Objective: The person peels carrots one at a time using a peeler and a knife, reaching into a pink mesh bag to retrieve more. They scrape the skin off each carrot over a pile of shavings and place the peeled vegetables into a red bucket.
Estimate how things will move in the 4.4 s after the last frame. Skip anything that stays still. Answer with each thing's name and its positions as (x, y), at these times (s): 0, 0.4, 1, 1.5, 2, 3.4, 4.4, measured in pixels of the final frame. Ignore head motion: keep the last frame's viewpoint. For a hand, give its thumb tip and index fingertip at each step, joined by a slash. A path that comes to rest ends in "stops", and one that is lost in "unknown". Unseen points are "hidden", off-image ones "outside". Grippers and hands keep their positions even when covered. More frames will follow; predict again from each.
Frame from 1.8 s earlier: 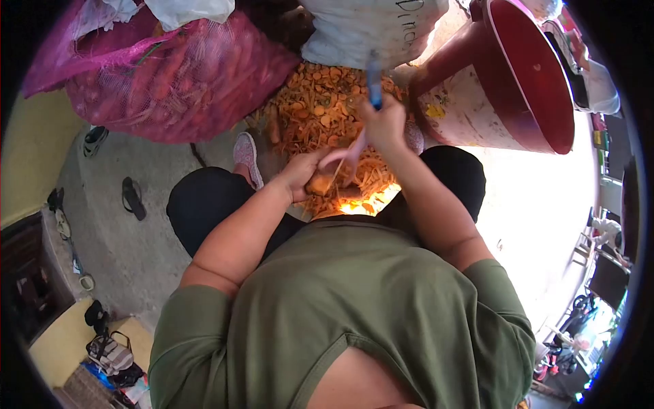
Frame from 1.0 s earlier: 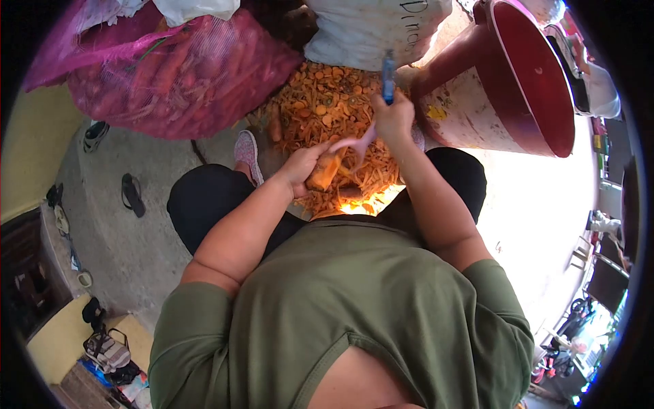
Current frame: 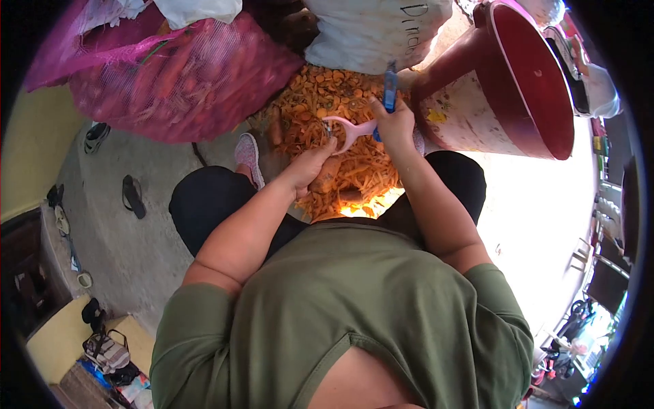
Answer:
pink Y-shaped peeler: (354, 131) (345, 140) (373, 125) (363, 136) (375, 124) stops
blue utility knife: (389, 93) (357, 93) (389, 78) (375, 85) (394, 78) stops
left hand: (331, 137)/(345, 155) (334, 152)/(339, 167) (326, 146)/(339, 154) (324, 140)/(339, 153) (321, 142)/(337, 156) (327, 142)/(341, 152) (329, 149)/(340, 153)
right hand: (371, 99)/(379, 109) (353, 118)/(368, 126) (382, 111)/(396, 115) (369, 116)/(385, 120) (384, 107)/(396, 116) (385, 108)/(396, 114) (390, 104)/(399, 108)

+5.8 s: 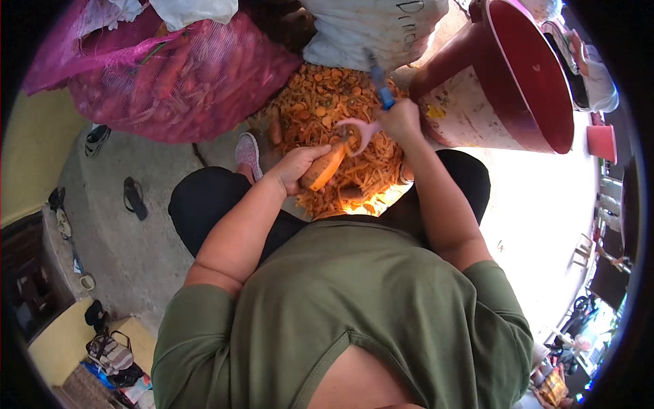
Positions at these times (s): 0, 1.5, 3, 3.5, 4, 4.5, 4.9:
pink Y-shaped peeler: (366, 130) (355, 139) (377, 118) (352, 143) (369, 126) (369, 124) (376, 118)
blue utility knife: (380, 83) (365, 95) (394, 74) (361, 94) (381, 78) (388, 74) (395, 73)
right hand: (376, 109)/(387, 114) (362, 119)/(374, 122) (392, 105)/(400, 107) (360, 117)/(371, 120) (378, 110)/(387, 112) (385, 104)/(392, 109) (388, 103)/(397, 107)

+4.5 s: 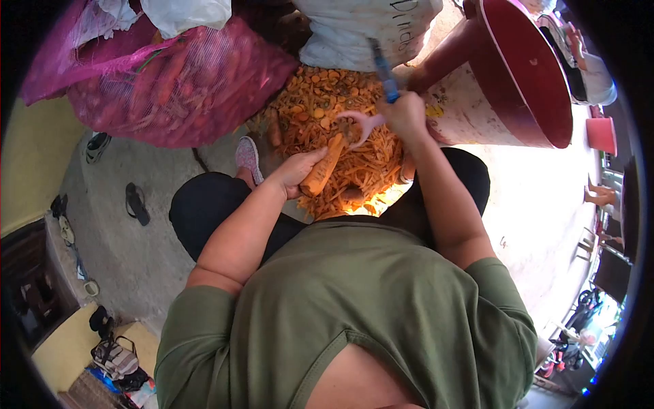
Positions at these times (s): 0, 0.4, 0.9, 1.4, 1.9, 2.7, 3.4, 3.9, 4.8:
orange carrot: (323, 167) (324, 166) (325, 165) (322, 166) (326, 162) (324, 166) (324, 161) (325, 163) (319, 151)
pink Y-shaped peeler: (367, 124) (373, 118) (343, 159) (340, 157) (365, 123) (351, 145) (349, 149) (354, 137) hidden
blue utility knife: (384, 74) (390, 72) (337, 102) (336, 105) (381, 77) (358, 95) (357, 95) (366, 91) (356, 141)
left hand: (324, 147)/(335, 158) (325, 147)/(337, 159) (325, 144)/(334, 154) (321, 140)/(333, 148) (323, 146)/(333, 155) (323, 147)/(334, 155) (319, 142)/(333, 151) (318, 144)/(331, 154) (330, 144)/(322, 138)
right hand: (381, 104)/(389, 109) (385, 102)/(394, 106) (349, 130)/(357, 129) (340, 137)/(360, 136) (375, 104)/(388, 107) (359, 121)/(371, 121) (361, 121)/(371, 120) (365, 116)/(375, 118) (363, 164)/(379, 153)

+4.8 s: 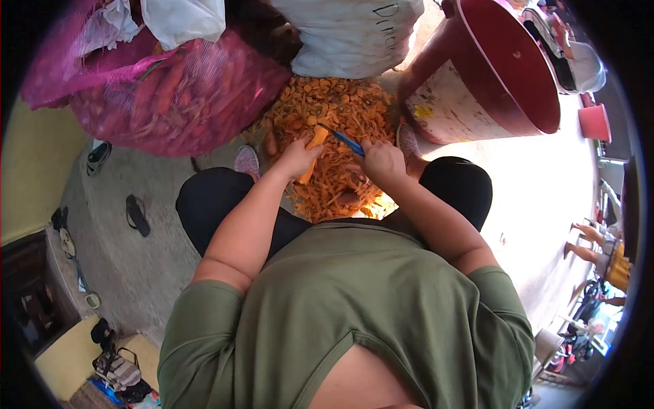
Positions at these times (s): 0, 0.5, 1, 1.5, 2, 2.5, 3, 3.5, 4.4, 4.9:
orange carrot: (312, 153) (315, 157) (295, 132) (326, 125) (313, 135) (307, 139) (302, 148) (304, 149) (308, 137) (306, 141)
blue utility knife: (345, 141) (343, 142) (357, 141) (345, 113) (338, 120) (332, 140) (334, 135) (336, 135) (333, 135) (357, 127)
left hand: (322, 146)/(314, 142) (327, 148)/(320, 147) (297, 112)/(307, 117) (318, 120)/(321, 115) (327, 143)/(319, 136) (317, 149)/(306, 140) (318, 151)/(314, 149) (318, 154)/(315, 153) (324, 138)/(317, 125) (320, 146)/(319, 136)
right hand: (353, 162)/(369, 151) (363, 160)/(368, 156) (369, 157)/(377, 156) (348, 144)/(352, 141) (349, 139)/(358, 136) (351, 154)/(358, 148) (359, 144)/(363, 140) (364, 146)/(365, 138) (342, 150)/(356, 145) (368, 145)/(371, 141)

